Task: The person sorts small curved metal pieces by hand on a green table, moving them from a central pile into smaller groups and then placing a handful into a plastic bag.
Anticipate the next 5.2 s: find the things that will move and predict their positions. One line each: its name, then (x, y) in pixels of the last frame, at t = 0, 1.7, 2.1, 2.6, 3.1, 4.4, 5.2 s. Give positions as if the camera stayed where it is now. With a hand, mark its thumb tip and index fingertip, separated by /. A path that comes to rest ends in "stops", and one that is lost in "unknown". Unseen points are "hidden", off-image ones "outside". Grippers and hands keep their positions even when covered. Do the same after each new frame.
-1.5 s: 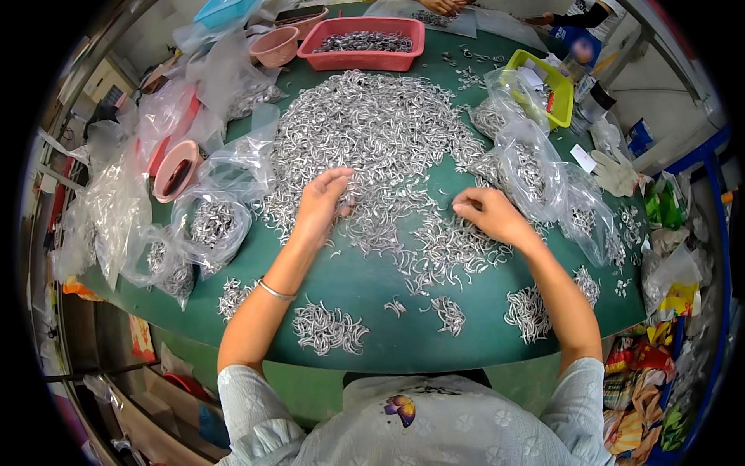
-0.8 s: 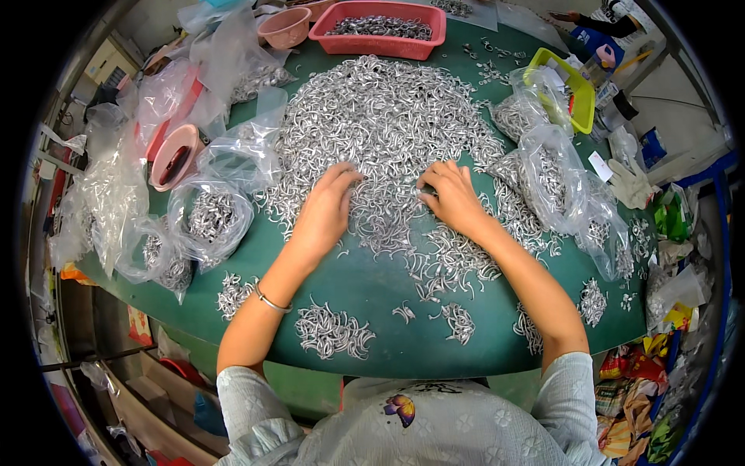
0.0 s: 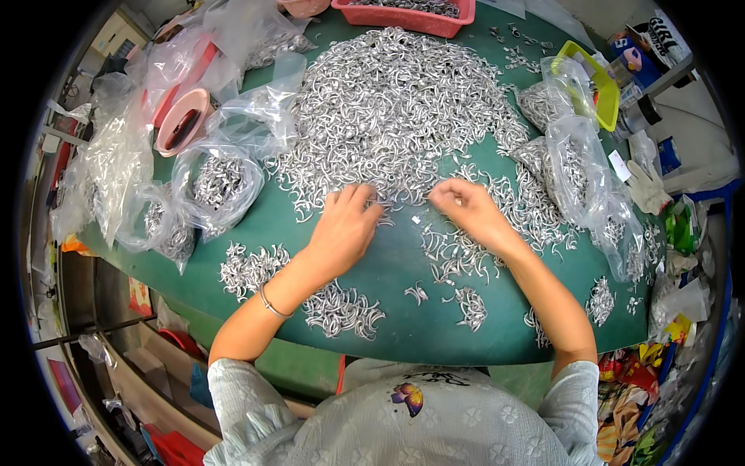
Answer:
left hand: (371, 223)/(377, 213) (391, 226)/(404, 198) (380, 225)/(404, 202) (406, 262)/(424, 236) (363, 204)/(381, 189) (359, 145)/(357, 144) (450, 250)/(460, 238)
right hand: (434, 198)/(427, 193) (448, 173)/(441, 158) (440, 199)/(428, 180) (439, 227)/(437, 198) (411, 183)/(406, 162) (440, 207)/(423, 205) (618, 285)/(622, 274)

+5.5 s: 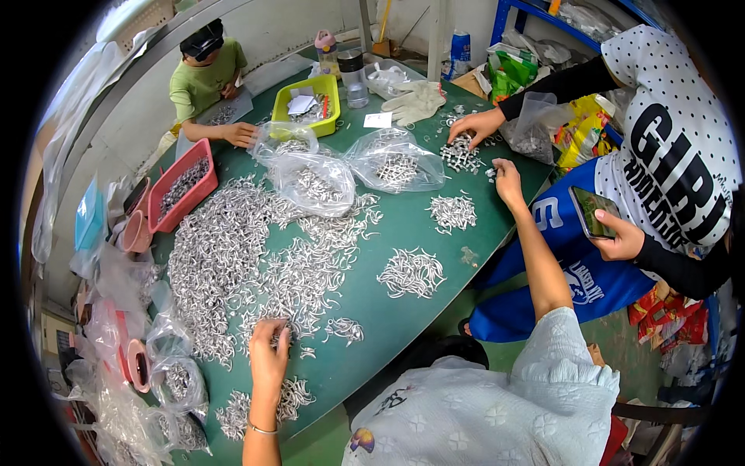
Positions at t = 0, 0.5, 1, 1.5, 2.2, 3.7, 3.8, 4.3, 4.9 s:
left hand: (284, 332)/(281, 323) (282, 343)/(278, 334) (286, 354)/(281, 344) (283, 356)/(278, 348) (228, 273)/(185, 259) (217, 273)/(196, 258) stops
right hand: (500, 166)/(494, 159) (489, 178)/(484, 170) (465, 179)/(457, 171) (463, 183)/(457, 174) (249, 259)/(233, 223) (266, 278)/(249, 264) (276, 285)/(257, 277) (270, 301)/(249, 280) (307, 289)/(293, 281)

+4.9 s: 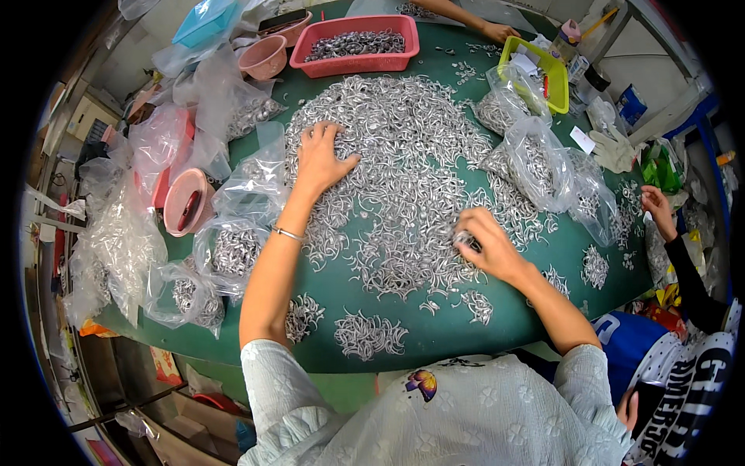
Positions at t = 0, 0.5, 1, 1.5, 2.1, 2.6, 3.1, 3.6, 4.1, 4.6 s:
left hand: (354, 158)/(341, 131) (359, 166)/(343, 131) (353, 177)/(350, 154) (361, 200)/(369, 189) (363, 204)/(369, 188) (348, 190)/(345, 169) (354, 171)/(335, 148) (365, 231)/(356, 201) (410, 318)/(414, 287) (455, 346)/(460, 321)
right hand: (462, 244)/(458, 228) (457, 252)/(456, 214) (524, 220)/(519, 204) (496, 227)/(497, 220) (589, 231)/(586, 226) (569, 220)/(579, 201) (405, 228)/(403, 186) (451, 269)/(445, 244) (484, 244)/(484, 226) (486, 327)/(482, 315)

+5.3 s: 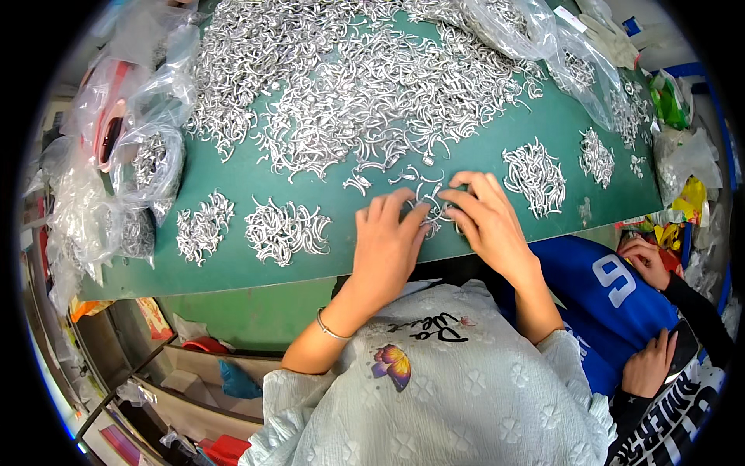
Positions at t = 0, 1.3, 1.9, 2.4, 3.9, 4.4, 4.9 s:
small bunch of curved metal pieces: (432, 207) (394, 204) stops
left hand: (419, 230)/(424, 205) (405, 216)/(414, 200) (429, 247)/(436, 222) (423, 262)/(436, 243) (419, 256)/(418, 241) (425, 257)/(426, 234) (403, 266)/(413, 243)
right hand: (454, 215)/(447, 194) (500, 205)/(501, 192) (450, 222)/(451, 213) (459, 207)/(458, 192) (443, 193)/(441, 182) (455, 181)/(458, 174) (421, 214)/(416, 198)

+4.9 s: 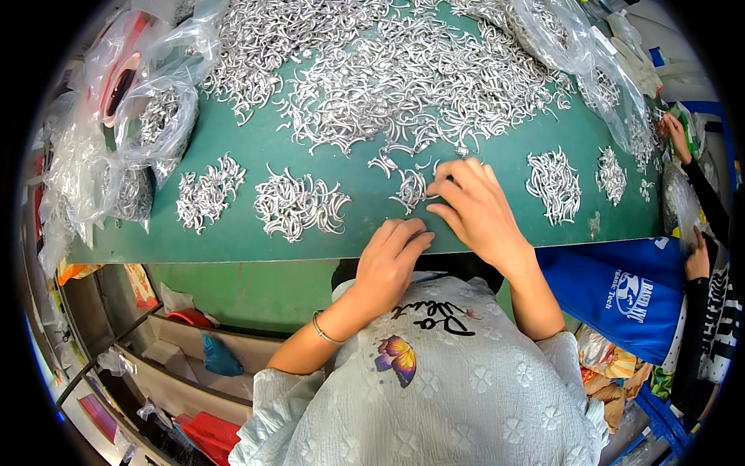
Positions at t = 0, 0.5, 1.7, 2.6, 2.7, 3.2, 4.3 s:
small bunch of curved metal pieces: (411, 189) (450, 186) hidden (484, 162) stops
left hand: (414, 255)/(428, 233) (403, 255)/(416, 239) (412, 241)/(411, 215) (459, 235)/(464, 226) (456, 236)/(460, 227) (440, 227)/(445, 217) unknown
right hand: (440, 205)/(438, 188) (450, 196)/(450, 181) (438, 166)/(436, 155) (497, 194)/(500, 187) (510, 199)/(513, 195) (497, 177)/(504, 172) (519, 185)/(521, 180)

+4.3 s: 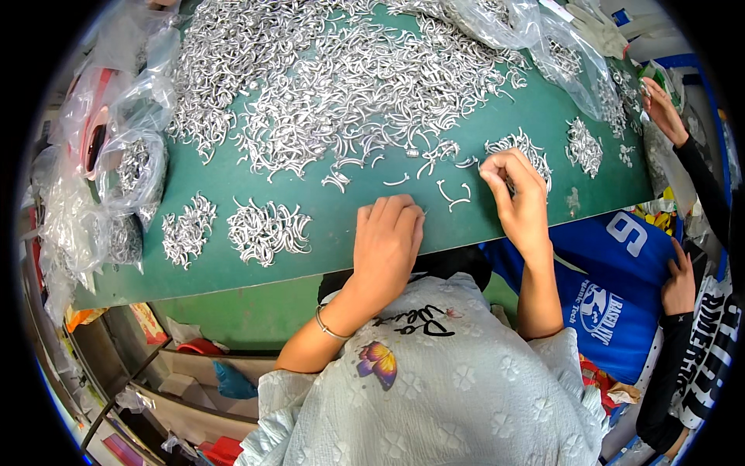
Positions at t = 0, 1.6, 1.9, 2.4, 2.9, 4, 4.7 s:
right hand: (482, 175)/(483, 170) (470, 150)/(470, 140) (471, 159)/(474, 148) (484, 179)/(485, 172) (466, 213)/(470, 207) (490, 188)/(492, 174) (476, 171)/(484, 155)

